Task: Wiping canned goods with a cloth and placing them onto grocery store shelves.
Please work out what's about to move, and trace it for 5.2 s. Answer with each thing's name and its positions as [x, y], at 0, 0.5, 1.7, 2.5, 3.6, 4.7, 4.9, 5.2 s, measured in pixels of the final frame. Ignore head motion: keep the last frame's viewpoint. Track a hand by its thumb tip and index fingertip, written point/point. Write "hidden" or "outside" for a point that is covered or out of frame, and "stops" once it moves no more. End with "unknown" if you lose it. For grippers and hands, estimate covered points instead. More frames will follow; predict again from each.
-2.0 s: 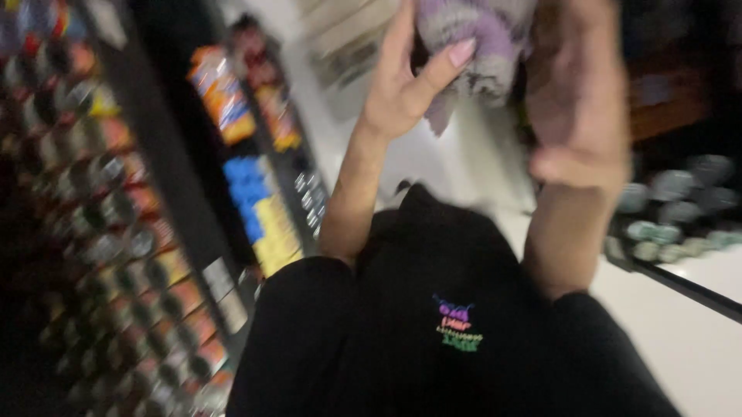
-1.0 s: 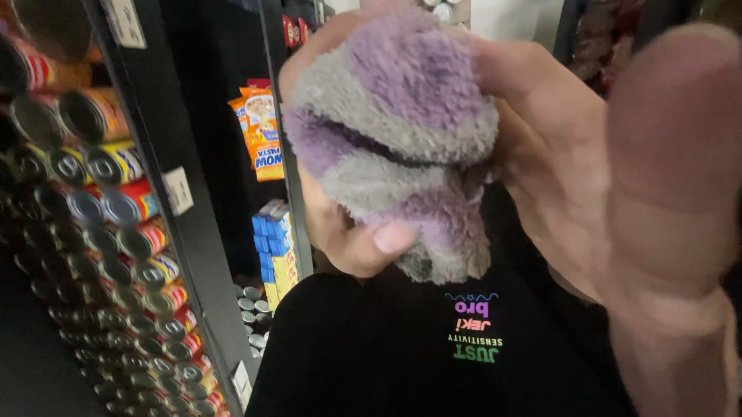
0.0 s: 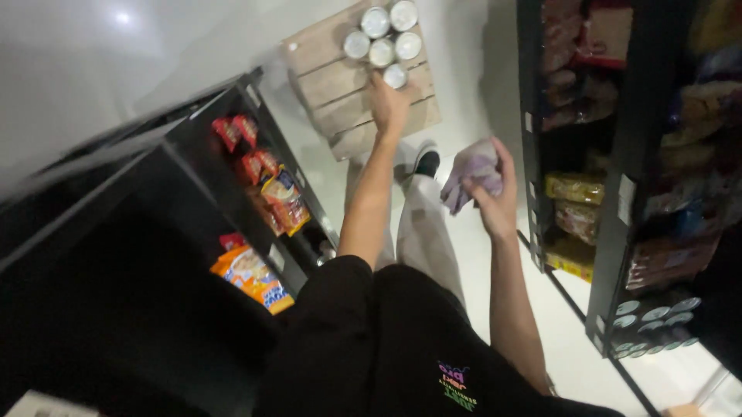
purple and grey striped cloth: [473, 176] [546, 225] outside outside outside [559, 241] [582, 268] [645, 365]
pull-tab can with orange label: [395, 76] [470, 183] outside outside hidden hidden hidden hidden
green and yellow can: [381, 52] [381, 52] hidden hidden hidden hidden [403, 90] [568, 283]
left hand: [416, 83]/[381, 72] [473, 198]/[457, 158] outside outside outside [387, 55]/[394, 39] [402, 105]/[406, 72] [555, 295]/[592, 260]
right hand: [466, 182]/[492, 139] [522, 245]/[564, 210] outside outside outside [545, 246]/[568, 225] [570, 272]/[596, 250] [630, 366]/[676, 359]

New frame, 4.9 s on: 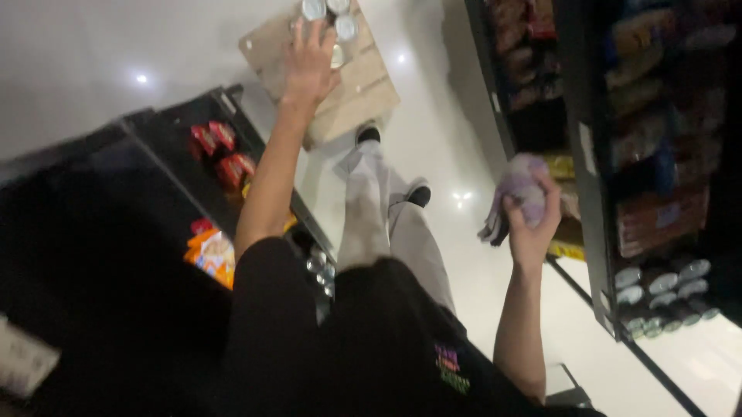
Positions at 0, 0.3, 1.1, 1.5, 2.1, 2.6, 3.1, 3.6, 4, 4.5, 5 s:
purple and grey striped cloth: [518, 197] [587, 282] outside outside outside outside outside [537, 366] [464, 162] outside [382, 7]
green and yellow can: [334, 56] [477, 189] outside outside outside outside hidden hidden hidden hidden hidden
can with multicoloured fruit label: [345, 28] [345, 28] [345, 28] [345, 28] [345, 28] [345, 28] [345, 28] [345, 28] [345, 28] [345, 28] [355, 7]
left hand: [337, 73]/[334, 38] [478, 214]/[500, 163] outside outside outside outside outside [424, 338]/[399, 303] [343, 162]/[303, 125] [349, 26]/outside [363, 22]/outside
right hand: [507, 204]/[529, 176] [572, 287]/[615, 267] outside outside outside outside outside [524, 367]/[550, 360] [458, 177]/[468, 125] outside [377, 9]/outside

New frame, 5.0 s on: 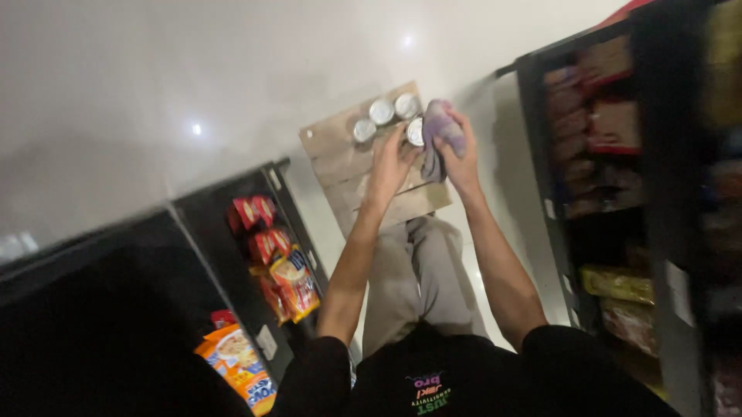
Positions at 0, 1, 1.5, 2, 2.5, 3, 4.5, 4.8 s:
purple and grey striped cloth: [442, 137] outside outside outside outside outside outside outside
can with multicoloured fruit label: [415, 132] outside outside outside outside outside hidden hidden
left hand: [421, 146]/[406, 120] outside outside outside outside outside outside outside
right hand: [436, 138]/[445, 111] outside outside outside outside outside outside outside

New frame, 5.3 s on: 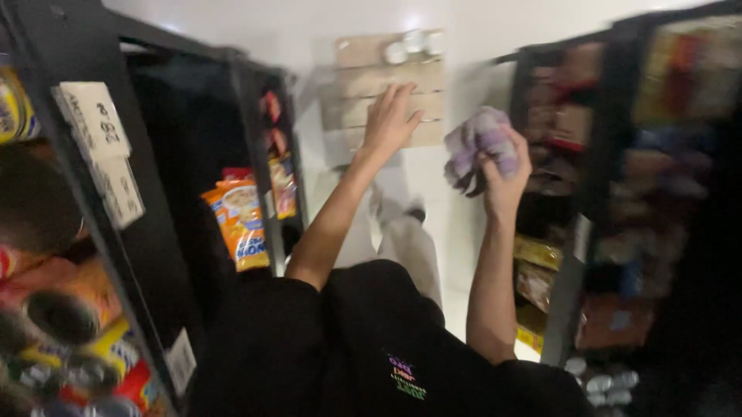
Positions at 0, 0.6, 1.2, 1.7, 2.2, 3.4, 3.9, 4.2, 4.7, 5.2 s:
purple and grey striped cloth: [480, 148] [438, 115] [549, 199] [582, 384] outside outside outside outside outside outside
pull-tab can with red label: [395, 53] [396, 57] [540, 166] [607, 393] outside outside outside outside hidden hidden
left hand: [422, 115]/[413, 87] [402, 75]/[393, 47] [516, 179]/[563, 147] [592, 326]/[645, 337] outside outside outside outside outside outside
right hand: [481, 158]/[498, 131] [440, 118]/[452, 98] [535, 199]/[574, 173] [561, 390]/[600, 368] outside outside outside outside outside outside

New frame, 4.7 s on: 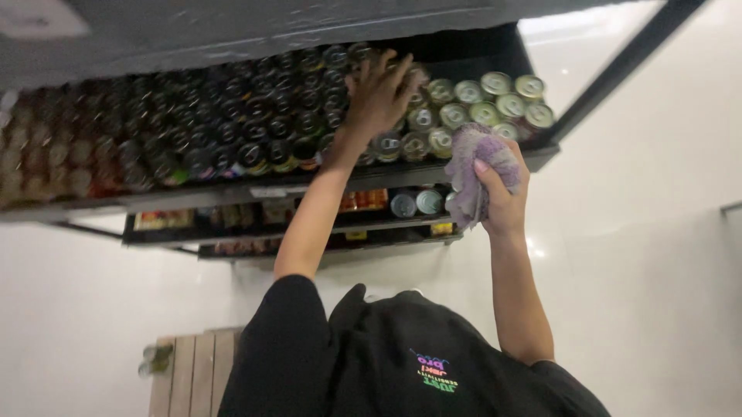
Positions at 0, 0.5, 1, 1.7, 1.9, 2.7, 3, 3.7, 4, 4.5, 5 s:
purple and grey striped cloth: [479, 171] [211, 252] [98, 407] [166, 335] [179, 330] [25, 314] [136, 337] [409, 294] [426, 276] [449, 203] [474, 199]
green and yellow can: [151, 367] [151, 367] [151, 367] [151, 367] [147, 370] [113, 325] [156, 293] [377, 295] [407, 204] [406, 38] [397, 41]
left hand: [415, 85]/[406, 62] [175, 303]/[170, 286] [120, 410]/[115, 403] [155, 365]/[129, 369] [155, 369]/[136, 370] [79, 321]/[108, 301] [122, 288]/[168, 279] [370, 279]/[391, 266] [381, 171]/[413, 160] [411, 45]/[401, 29] [392, 44]/[402, 11]
right hand: [479, 164]/[480, 142] [202, 259]/[199, 229] outside/[90, 394] [163, 337]/[162, 325] [174, 332]/[176, 320] [30, 325]/[20, 308] [139, 346]/[127, 330] [402, 300]/[417, 285] [431, 274]/[441, 260] [450, 206]/[458, 187] [477, 198]/[480, 179]

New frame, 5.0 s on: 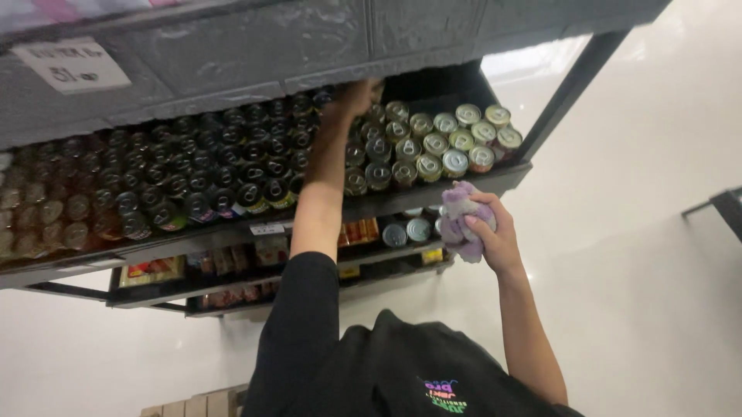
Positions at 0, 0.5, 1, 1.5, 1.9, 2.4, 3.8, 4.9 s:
purple and grey striped cloth: [465, 220] [414, 231] [186, 361] outside [124, 406] [163, 377] [264, 364] [398, 270]
green and yellow can: outside outside outside outside outside outside [246, 373] [400, 191]
left hand: [372, 94]/[377, 66] [334, 159]/[335, 135] [161, 407]/[152, 390] outside outside outside [240, 358]/[258, 334] [407, 194]/[415, 181]
right hand: [467, 219]/[467, 202] [418, 230]/[414, 213] [182, 362]/[175, 336] outside [119, 410]/[115, 393] [159, 380]/[156, 365] [259, 377]/[265, 350] [395, 274]/[411, 256]

